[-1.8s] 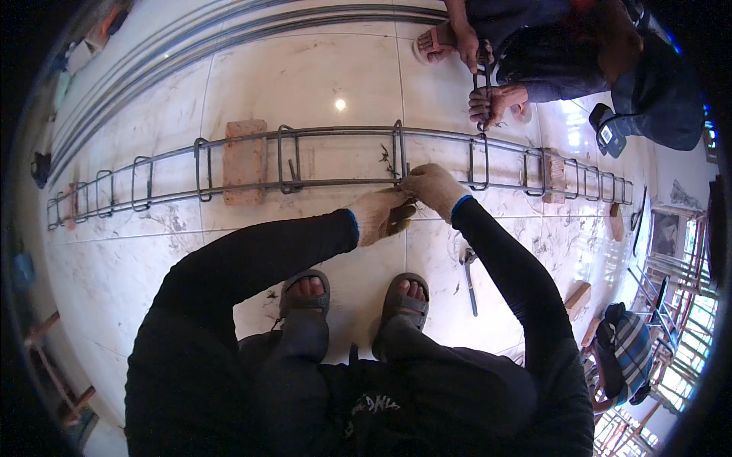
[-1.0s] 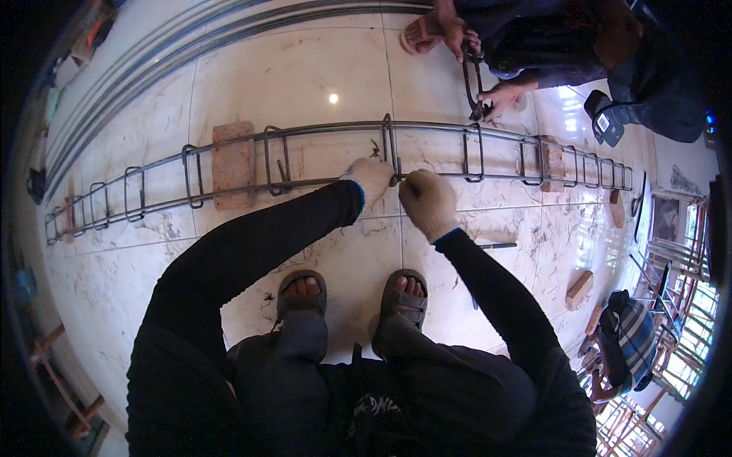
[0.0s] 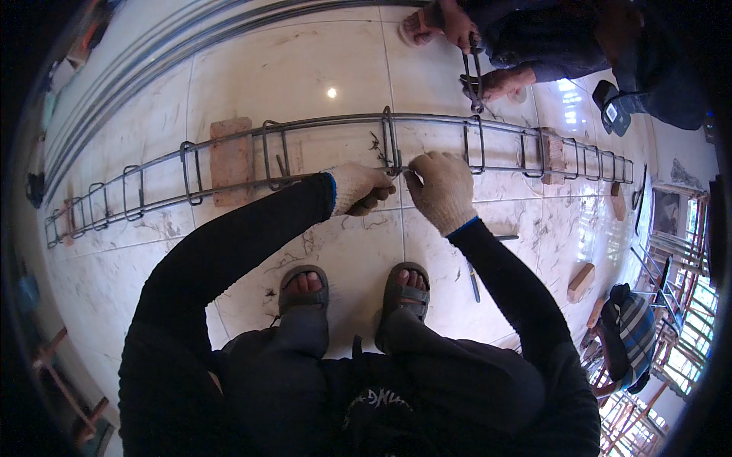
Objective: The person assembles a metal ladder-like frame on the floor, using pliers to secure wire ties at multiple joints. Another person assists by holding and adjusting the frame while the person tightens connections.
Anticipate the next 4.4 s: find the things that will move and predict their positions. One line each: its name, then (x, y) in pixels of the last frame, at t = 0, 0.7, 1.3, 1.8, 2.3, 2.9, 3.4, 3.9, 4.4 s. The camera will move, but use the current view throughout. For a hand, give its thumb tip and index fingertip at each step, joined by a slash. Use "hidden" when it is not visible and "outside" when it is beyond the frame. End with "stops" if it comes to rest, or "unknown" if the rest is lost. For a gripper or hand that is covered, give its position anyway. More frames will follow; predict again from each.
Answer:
long black pincer pliers: (472, 272) (472, 272) (458, 275) (440, 248) (409, 214) (403, 233) (394, 220) (387, 226) (391, 227)
left hand: (390, 177)/(391, 192) (390, 173)/(393, 184) (407, 185)/(395, 196) (408, 183)/(399, 195) (408, 185)/(399, 199) (392, 196)/(397, 204) (429, 196)/(426, 211) (430, 202)/(432, 229) (435, 215)/(436, 230)
right hand: (414, 176)/(419, 174) (464, 259)/(488, 225) (453, 277)/(455, 277) (431, 259)/(426, 239) (432, 235)/(417, 217) (419, 202)/(414, 217) (409, 255)/(429, 224) (433, 234)/(418, 231) (421, 240)/(410, 254)

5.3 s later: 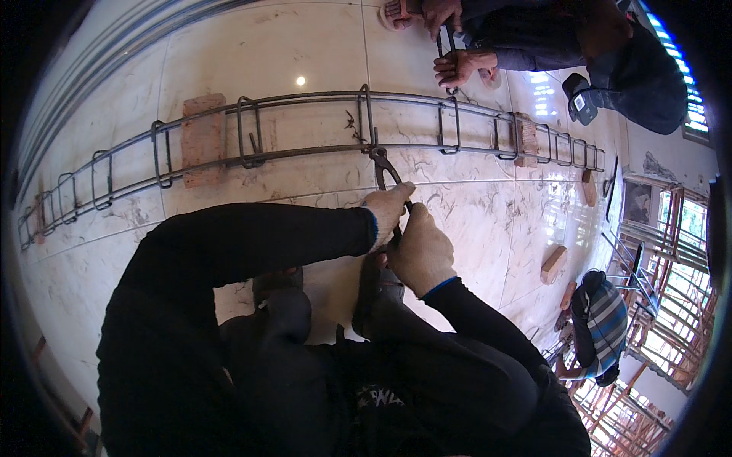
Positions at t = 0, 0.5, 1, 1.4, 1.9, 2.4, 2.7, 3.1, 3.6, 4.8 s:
long black pincer pliers: (393, 192) (391, 193) (388, 195) (385, 190) (395, 188) (401, 188) (396, 189) (389, 189) (387, 207) (448, 225)
left hand: (412, 185)/(410, 210) (417, 198)/(416, 214) (416, 194)/(412, 220) (409, 198)/(413, 211) (413, 177)/(416, 193) (426, 179)/(424, 194) (421, 186)/(418, 201) (411, 190)/(412, 206) (400, 205)/(397, 218) (264, 136)/(234, 122)
right hand: (399, 242)/(416, 222) (403, 237)/(391, 237) (402, 239)/(391, 228) (388, 237)/(382, 235) (390, 238)/(402, 232) (407, 239)/(402, 235) (400, 223)/(395, 238) (388, 236)/(391, 233) (398, 223)/(379, 228) (445, 259)/(447, 252)

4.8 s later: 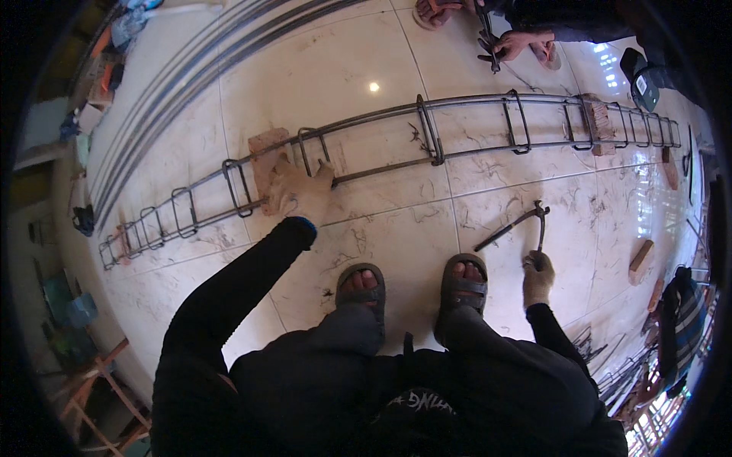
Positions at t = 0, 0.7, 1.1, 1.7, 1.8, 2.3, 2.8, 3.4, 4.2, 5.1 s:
thin tie wire: hidden hidden hidden hidden hidden hidden hidden hidden (441, 199) (389, 171)
left hand: (328, 162)/(298, 152) (317, 159)/(314, 155) (280, 189)/(276, 177) (292, 312)/(276, 314) (293, 308)/(283, 312) (305, 330)/(305, 327) (361, 377)/(360, 370) (246, 217)/(262, 219) (436, 173)/(451, 180) (312, 118)/(316, 125)
right hand: (529, 261)/(531, 254) (532, 251)/(535, 249) (540, 240)/(547, 224) (462, 207)/(452, 199) (453, 207)/(443, 200) (438, 202)/(426, 195) (353, 248)/(315, 227) (463, 216)/(455, 211) (430, 223)/(429, 219) (441, 236)/(435, 242)

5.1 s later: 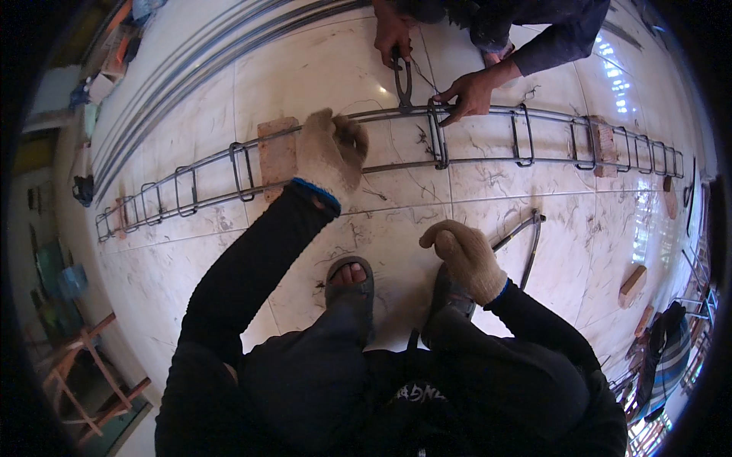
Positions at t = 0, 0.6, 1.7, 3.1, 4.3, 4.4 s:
thin tie wire: (395, 169) (385, 163) (411, 196) (400, 175) stops
left hand: (324, 109)/(328, 117) (307, 91)/(308, 108) (362, 128)/(371, 158) (344, 123)/(350, 111) (399, 152)/(406, 161) (399, 150)/(407, 159)
right hand: (438, 238)/(432, 243) (471, 229)/(461, 230) (449, 218)/(449, 210) (459, 214)/(450, 223) (427, 249)/(416, 238) (426, 249)/(417, 236)

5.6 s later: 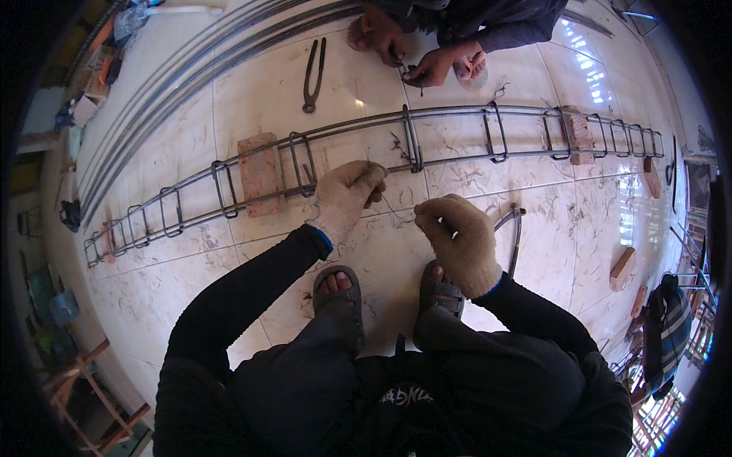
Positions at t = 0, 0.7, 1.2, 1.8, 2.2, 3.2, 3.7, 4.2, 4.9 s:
thin tie wire: (395, 211) (409, 204) (409, 217) (401, 219) (403, 238) (369, 245) (365, 243) (364, 263) (367, 228)
left hand: (381, 173)/(386, 178) (406, 194)/(411, 199) (395, 205)/(399, 218) (390, 217)/(385, 235) (396, 245)/(388, 253) (346, 261)/(347, 258) (297, 172)/(287, 172) (309, 170)/(304, 171) (298, 166)/(295, 162)
right hand: (425, 220)/(421, 211) (413, 217)/(409, 220) (420, 225)/(424, 218) (417, 222)/(419, 218) (422, 238)/(418, 234) (391, 252)/(390, 254) (399, 259)/(403, 257) (395, 277)/(398, 273) (373, 250)/(369, 258)

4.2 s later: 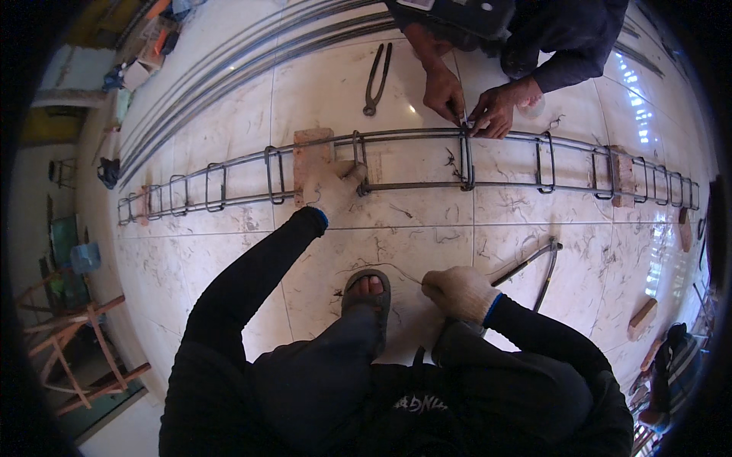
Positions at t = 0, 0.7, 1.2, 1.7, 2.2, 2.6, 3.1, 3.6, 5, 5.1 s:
thin tie wire: (400, 271) (410, 238) (375, 209) (365, 202) (354, 200) (365, 197) (376, 194) (376, 194) (370, 189) (370, 189)
left hand: (361, 171)/(355, 171) (351, 166)/(349, 161) (348, 183)/(345, 165) (365, 170)/(358, 156) (339, 179)/(336, 173) (353, 186)/(354, 182) (363, 195)/(367, 191) (372, 199)/(365, 181) (364, 172)/(365, 167) (365, 173)/(368, 168)
right hand: (428, 290)/(432, 286) (412, 260)/(407, 267) (380, 216)/(370, 229) (368, 214)/(360, 223) (362, 207)/(361, 207) (374, 208)/(372, 206) (387, 209)/(391, 208) (379, 198)/(387, 207) (382, 207)/(376, 199) (383, 206)/(373, 194)

